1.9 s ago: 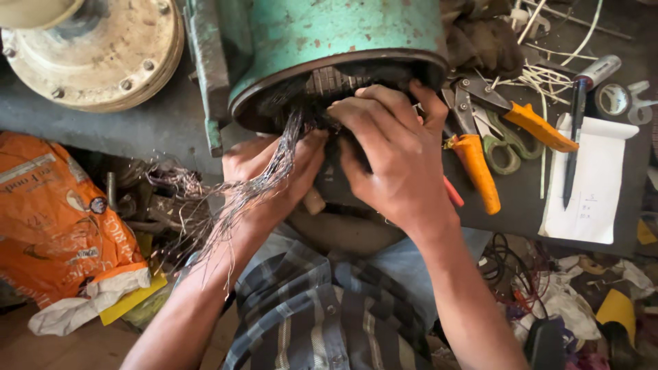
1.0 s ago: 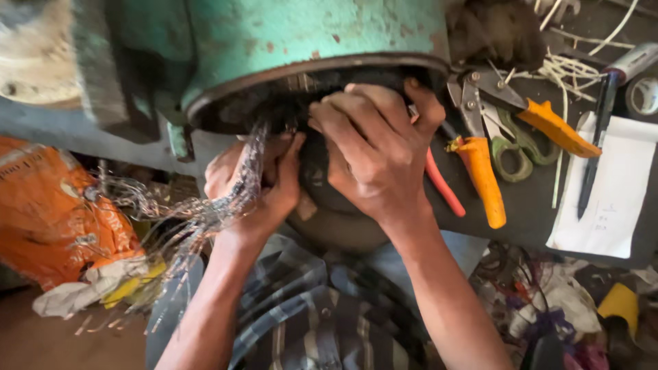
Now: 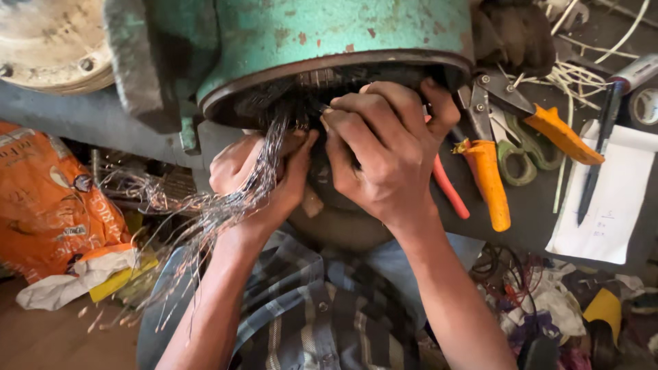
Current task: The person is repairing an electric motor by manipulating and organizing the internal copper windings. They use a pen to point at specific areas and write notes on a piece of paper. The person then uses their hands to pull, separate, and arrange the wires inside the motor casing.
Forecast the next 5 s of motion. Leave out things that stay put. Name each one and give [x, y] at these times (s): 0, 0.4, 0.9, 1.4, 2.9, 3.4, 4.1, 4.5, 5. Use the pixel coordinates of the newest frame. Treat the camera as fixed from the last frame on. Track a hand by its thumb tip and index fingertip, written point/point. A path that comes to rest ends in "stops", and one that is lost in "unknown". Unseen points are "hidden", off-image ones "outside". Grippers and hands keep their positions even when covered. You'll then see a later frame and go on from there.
green electric motor casing: [331, 49] [326, 35] [319, 51] [319, 68] [343, 42] [335, 46] [321, 5] outside [324, 60]
frayed bundle of copper winding wires: [234, 203] [233, 190] [216, 186] [214, 188] [249, 183] [244, 188] [237, 178] [217, 165] [251, 183]
left hand: [311, 137]/[298, 139] [323, 158]/[285, 165] [302, 150]/[293, 132] [299, 144]/[290, 145] [259, 213]/[259, 195] [263, 199]/[260, 183] [291, 133]/[305, 152] [296, 156]/[284, 111] [307, 146]/[329, 163]
right hand: [337, 124]/[331, 116] [354, 131]/[360, 128] [347, 134]/[351, 122] [318, 136]/[317, 115] [334, 127]/[316, 131] [321, 98]/[311, 98] [338, 145]/[337, 137] [341, 138]/[344, 125] [382, 157]/[393, 142]

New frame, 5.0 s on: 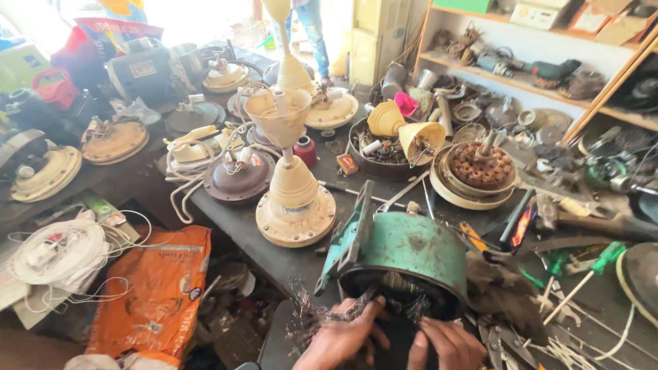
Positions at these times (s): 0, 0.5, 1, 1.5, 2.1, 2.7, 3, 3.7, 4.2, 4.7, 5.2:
green electric motor casing: [401, 262] [401, 252] [421, 260] [419, 249] outside outside [415, 299] [419, 271] [406, 263] stops
frayed bundle of copper winding wires: [329, 313] [326, 314] [348, 326] [346, 332] outside outside outside outside [335, 340] [335, 347] [334, 335]
left hand: [376, 304]/[382, 323] [380, 293]/[386, 319] [387, 329]/[385, 308] [386, 319]/[375, 301] outside outside outside/[385, 351] [382, 362]/[377, 338] [384, 344]/[385, 295] [384, 351]/[391, 309] [374, 323]/[391, 296]
right hand: [420, 332]/[430, 324] [408, 328]/[423, 312] [404, 318]/[412, 309] [407, 306]/[413, 293] outside outside [405, 346]/[452, 336] [413, 299]/[458, 291] [410, 329]/[466, 323] [403, 350]/[407, 345] [400, 348]/[404, 344]

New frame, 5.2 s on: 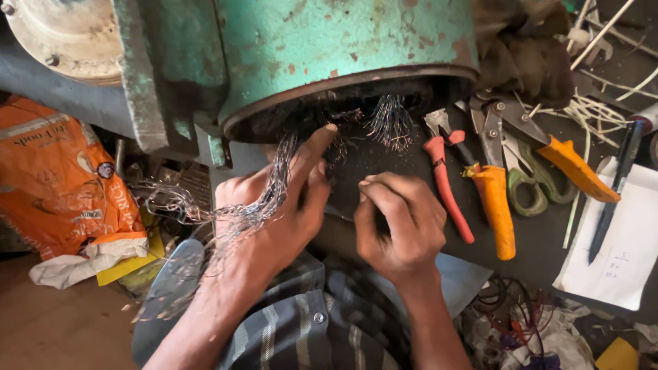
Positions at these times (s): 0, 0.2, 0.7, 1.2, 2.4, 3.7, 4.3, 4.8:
green electric motor casing: [339, 53] [339, 53] [339, 53] [339, 53] [261, 107] [319, 91] [325, 88] [325, 88]
frayed bundle of copper winding wires: [252, 211] [251, 213] [240, 222] [240, 223] [261, 210] [252, 212] [248, 212] [259, 209]
left hand: [317, 168]/[331, 120] [305, 169]/[309, 135] [292, 132]/[285, 147] [291, 125]/[282, 130] [293, 138]/[288, 117] [298, 147]/[293, 130] [311, 174]/[309, 153] [315, 184]/[317, 152]
right hand: [369, 187]/[368, 184] [368, 183]/[368, 180] [330, 146]/[338, 121] [338, 130]/[345, 115] [336, 127]/[326, 108] [320, 158]/[312, 143] [328, 177]/[342, 153] [333, 166]/[343, 145]

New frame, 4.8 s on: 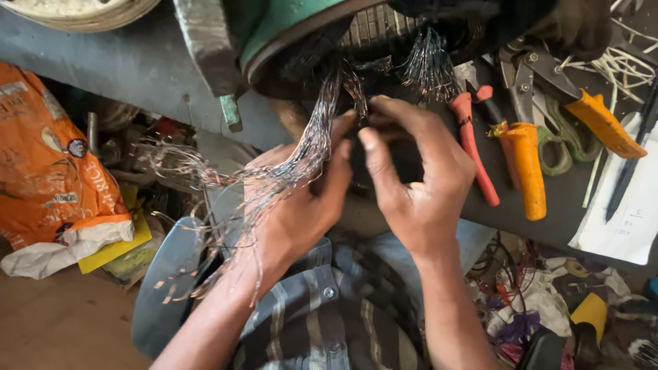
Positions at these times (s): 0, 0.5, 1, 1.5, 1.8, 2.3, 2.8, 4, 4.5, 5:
green electric motor casing: [386, 26] [386, 26] [386, 26] [386, 26] [395, 27] [393, 12] [399, 18] [392, 18] [404, 8] [400, 5]
frayed bundle of copper winding wires: [283, 177] [270, 181] [274, 188] [291, 187] [301, 180] [303, 173] [306, 173] [306, 169] [315, 172] [309, 165]
left hand: [344, 149]/[348, 112] [314, 151]/[309, 118] [305, 151]/[302, 131] [343, 142]/[330, 123] [349, 132]/[346, 106] [346, 141]/[344, 109] [349, 145]/[346, 108] [345, 148]/[343, 100] [345, 168]/[346, 124] [357, 132]/[349, 67]
right hand: [366, 128]/[379, 104] [354, 96]/[362, 96] [365, 91]/[374, 85] [386, 127]/[404, 107] [384, 122]/[387, 99] [405, 99]/[406, 90] [397, 102]/[393, 86] [366, 79]/[389, 80] [373, 84]/[393, 57] [405, 52]/[415, 56]

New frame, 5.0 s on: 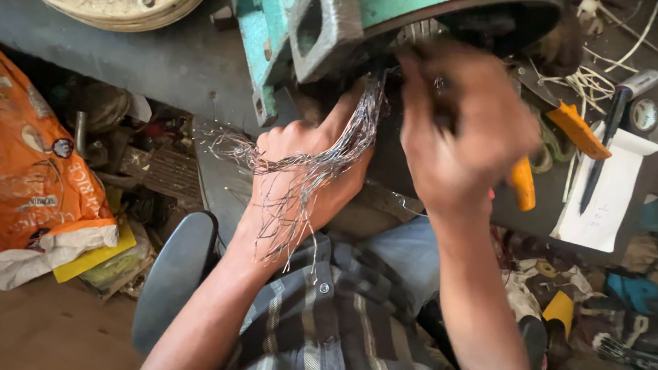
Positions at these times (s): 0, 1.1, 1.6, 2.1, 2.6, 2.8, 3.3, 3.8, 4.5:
green electric motor casing: [416, 23] [415, 16] [415, 16] [415, 16] [415, 16] [415, 16] outside outside [422, 3]
left hand: [367, 135]/[362, 75] [385, 116]/[375, 79] [382, 115]/[375, 73] [379, 118]/[381, 87] [374, 110]/[369, 96] [371, 113]/[365, 104] [364, 117]/[356, 118] [355, 132]/[357, 105] [356, 130]/[359, 111]
right hand: [422, 64]/[432, 67] [395, 115]/[397, 99] [397, 118]/[398, 101] [398, 123]/[408, 102] [399, 123]/[408, 102] [395, 113]/[404, 97] [389, 90]/[399, 90] [390, 94]/[399, 93] [378, 98]/[404, 78]

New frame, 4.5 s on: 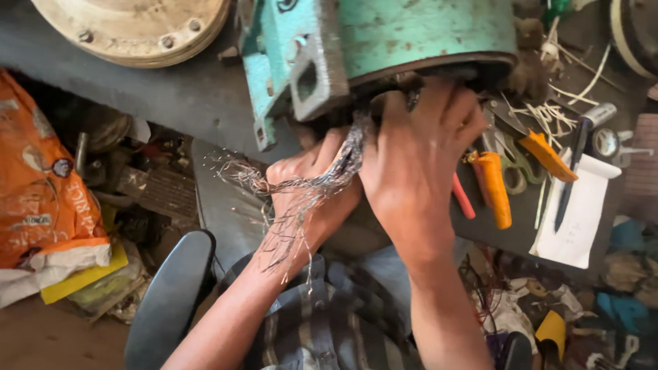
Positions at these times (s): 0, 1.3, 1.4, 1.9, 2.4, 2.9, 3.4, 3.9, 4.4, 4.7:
frayed bundle of copper winding wires: [319, 183] [322, 189] [321, 188] [325, 189] [325, 189] [323, 187] [315, 185] [310, 186] stops
left hand: [348, 152]/[350, 135] [360, 149]/[351, 141] [358, 149]/[352, 139] [354, 155]/[353, 130] [360, 157]/[353, 151] [359, 155]/[348, 157] [369, 153]/[356, 140] [363, 159]/[358, 136] stops
right hand: [366, 124]/[389, 107] [381, 138]/[388, 120] [381, 135]/[388, 123] [374, 149]/[378, 141] [380, 150]/[388, 134] [375, 140]/[394, 126] [382, 133]/[391, 127] [372, 140]/[380, 129] [371, 127]/[381, 121] [379, 101]/[387, 98]

